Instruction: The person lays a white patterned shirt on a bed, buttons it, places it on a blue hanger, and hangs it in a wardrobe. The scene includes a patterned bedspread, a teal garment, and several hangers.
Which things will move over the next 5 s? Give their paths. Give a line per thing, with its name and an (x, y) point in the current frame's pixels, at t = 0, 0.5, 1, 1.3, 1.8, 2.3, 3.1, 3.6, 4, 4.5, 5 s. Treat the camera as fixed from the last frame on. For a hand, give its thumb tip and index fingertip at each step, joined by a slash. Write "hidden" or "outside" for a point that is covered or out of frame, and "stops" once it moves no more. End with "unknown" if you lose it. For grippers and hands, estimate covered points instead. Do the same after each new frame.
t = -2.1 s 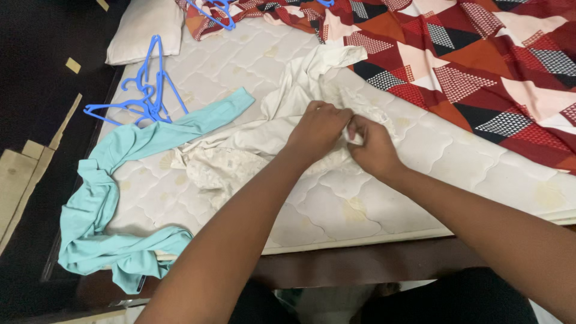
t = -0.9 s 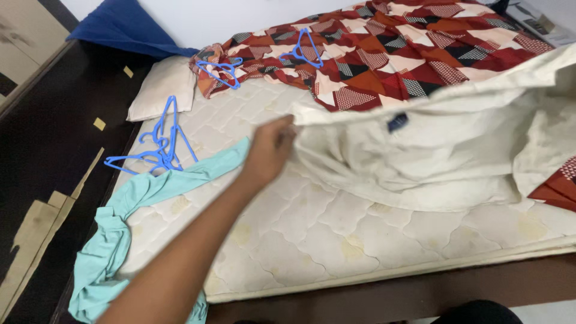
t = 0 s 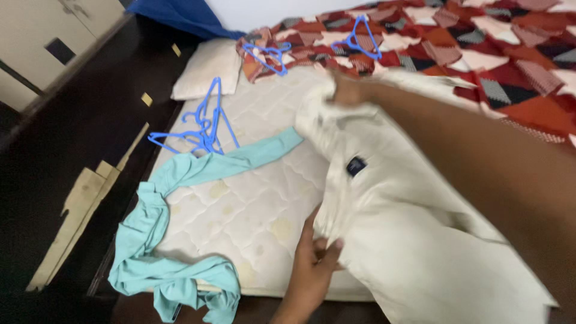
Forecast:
white patterned shirt: (419, 212) (426, 183) (409, 180) stops
teal garment: (146, 216) (146, 216) (161, 194) (163, 193) (153, 211) stops
blue plastic hanger: (183, 140) (183, 140) (183, 140) (183, 140) (183, 140) (193, 136) (281, 123) (336, 158) (334, 164) (333, 163) (342, 189)
left hand: (340, 243)/(321, 211) (290, 216)/(287, 218) (260, 161)/(255, 152) (239, 180)/(232, 180) (234, 169)/(228, 140) (231, 178)/(228, 164) (310, 170)/(306, 175) (374, 222)/(361, 226) (377, 225)/(364, 224) (383, 224)/(370, 219) (315, 192)/(303, 191)
right hand: (347, 141)/(356, 109) (330, 215)/(344, 175) (339, 199)/(344, 172) (336, 196)/(342, 172) (335, 197)/(340, 172) (336, 196)/(341, 171) (358, 162)/(344, 172) (371, 201)/(364, 207) (370, 197)/(359, 199) (370, 201)/(358, 208) (398, 189)/(397, 205)

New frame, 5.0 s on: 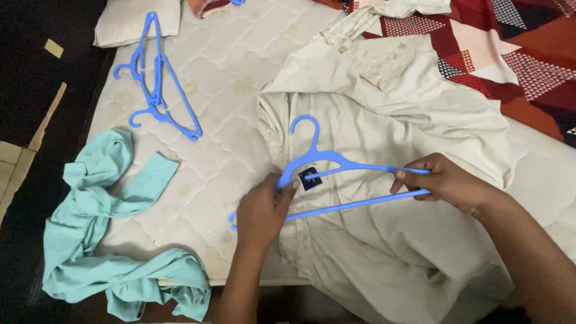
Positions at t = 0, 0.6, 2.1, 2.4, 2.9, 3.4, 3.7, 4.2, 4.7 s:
blue plastic hanger: (326, 180) (315, 155) (309, 160) (312, 115) (284, 134) (279, 121) stops
left hand: (292, 184)/(276, 180) (318, 180)/(321, 176) (290, 205)/(266, 175) (259, 192)/(233, 162) (260, 203)/(264, 200) (275, 179)/(275, 153) (291, 182)/(276, 148) (303, 182)/(277, 135) (307, 181)/(281, 137)
right hand: (397, 172)/(393, 190) (355, 186)/(343, 185) (351, 178)/(343, 165) (348, 137)/(341, 127) (303, 171)/(304, 163) (295, 150)/(294, 149) (327, 166)/(320, 145) (317, 158)/(326, 141) (374, 135)/(371, 129)

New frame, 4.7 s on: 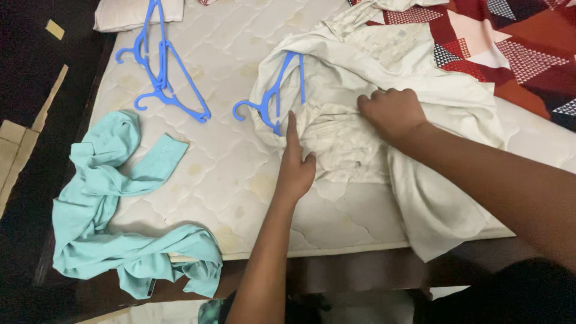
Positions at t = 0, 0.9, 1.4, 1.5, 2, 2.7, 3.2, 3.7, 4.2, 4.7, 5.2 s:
white patterned shirt: (383, 121) (384, 114) (405, 112) (401, 110) (395, 109) (387, 148) (383, 130) (379, 129) (378, 140) (384, 127) (384, 129)
blue plastic hanger: (284, 95) (284, 95) (284, 95) (284, 95) (284, 95) (284, 95) (293, 91) (280, 103) (244, 145) stops
left hand: (312, 156)/(289, 111) (316, 153)/(283, 117) (303, 151)/(270, 121) (303, 151)/(269, 121) (317, 166)/(304, 124) (287, 173)/(295, 146) (290, 115)/(282, 99) (292, 102)/(269, 52) (280, 71)/(248, 48) (266, 85)/(266, 81) (279, 133)/(272, 111)
right hand: (377, 113)/(374, 107) (427, 130)/(419, 95) (523, 86)/(562, 52) (533, 72)/(574, 46) (438, 176)/(437, 165) outside/(415, 312) (389, 93)/(393, 77) (372, 104)/(370, 101) (378, 78)/(382, 55) (488, 17)/(488, 4) (508, 114)/(507, 93)

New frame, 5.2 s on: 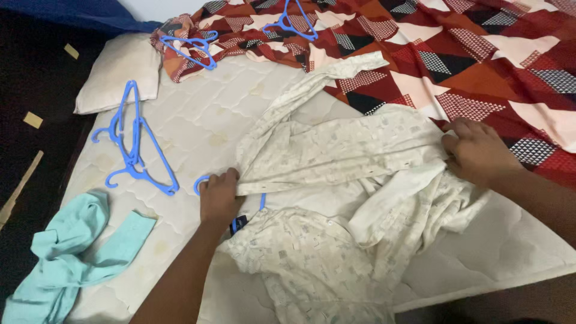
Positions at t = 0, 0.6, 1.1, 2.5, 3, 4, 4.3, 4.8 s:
white patterned shirt: (342, 184) (327, 192) (331, 204) (325, 204) (327, 201) (345, 206) (350, 208) (357, 197)
left hand: (245, 197)/(236, 177) (241, 226)/(228, 199) (226, 237)/(227, 236) (241, 234)/(234, 207) (226, 220)/(225, 223) (224, 244)/(227, 229) (228, 238)/(225, 227) (235, 234)/(230, 229)
right hand: (449, 161)/(443, 142) (419, 171)/(401, 156) (358, 219)/(360, 207) (388, 184)/(389, 185) (391, 200)/(413, 199) (502, 206)/(512, 209) (439, 157)/(452, 163) (433, 110)/(446, 99)

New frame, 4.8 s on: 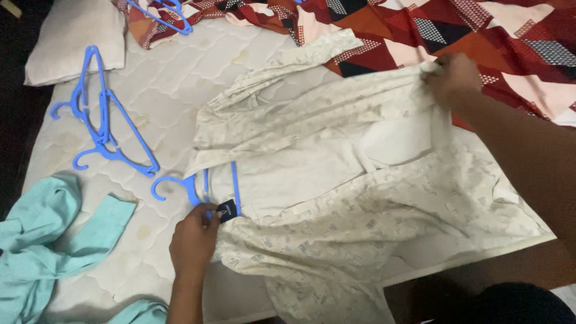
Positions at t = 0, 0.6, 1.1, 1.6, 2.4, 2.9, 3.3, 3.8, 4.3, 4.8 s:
white patterned shirt: (347, 171) (339, 171) (338, 166) (334, 172) (334, 173) (328, 174) (330, 176) (335, 177) (340, 175) (332, 180)
left hand: (219, 215)/(213, 209) (216, 212)/(206, 202) (214, 217)/(181, 193) (204, 212)/(187, 200) (201, 215)/(192, 190) (215, 214)/(218, 191) (243, 219)/(241, 214) (243, 222)/(238, 216) (245, 220)/(233, 215) (232, 206)/(224, 202)
right hand: (423, 78)/(437, 66) (303, 161)/(298, 143) (243, 169)/(244, 162) (234, 191)/(233, 177) (285, 217)/(270, 214) (296, 192)/(287, 183) (316, 182)/(302, 175) (415, 129)/(444, 105) (455, 108)/(473, 93) (374, 124)/(371, 118)

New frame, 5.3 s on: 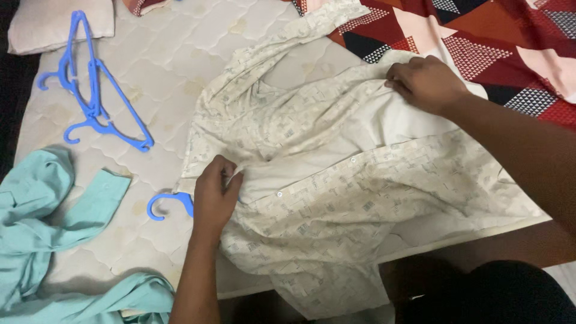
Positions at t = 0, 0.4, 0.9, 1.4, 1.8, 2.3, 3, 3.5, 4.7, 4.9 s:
white patterned shirt: (337, 157) (341, 157) (345, 156) (346, 159) (341, 159) (337, 162) (333, 162) (334, 161) (327, 163) (330, 164)
left hand: (240, 175)/(229, 175) (250, 168)/(233, 174) (250, 202)/(242, 186) (242, 210)/(227, 192) (224, 212)/(212, 206) (210, 210)/(198, 209) (238, 212)/(237, 197) (219, 202)/(224, 192) (256, 192)/(252, 186) (256, 193)/(254, 190)
right hand: (392, 85)/(395, 77) (309, 153)/(310, 142) (317, 173)/(305, 166) (381, 124)/(378, 114) (373, 145)/(376, 126) (479, 76)/(487, 66) (298, 225)/(291, 218) (260, 211)/(256, 206) (273, 206)/(271, 199) (270, 201)/(265, 194)

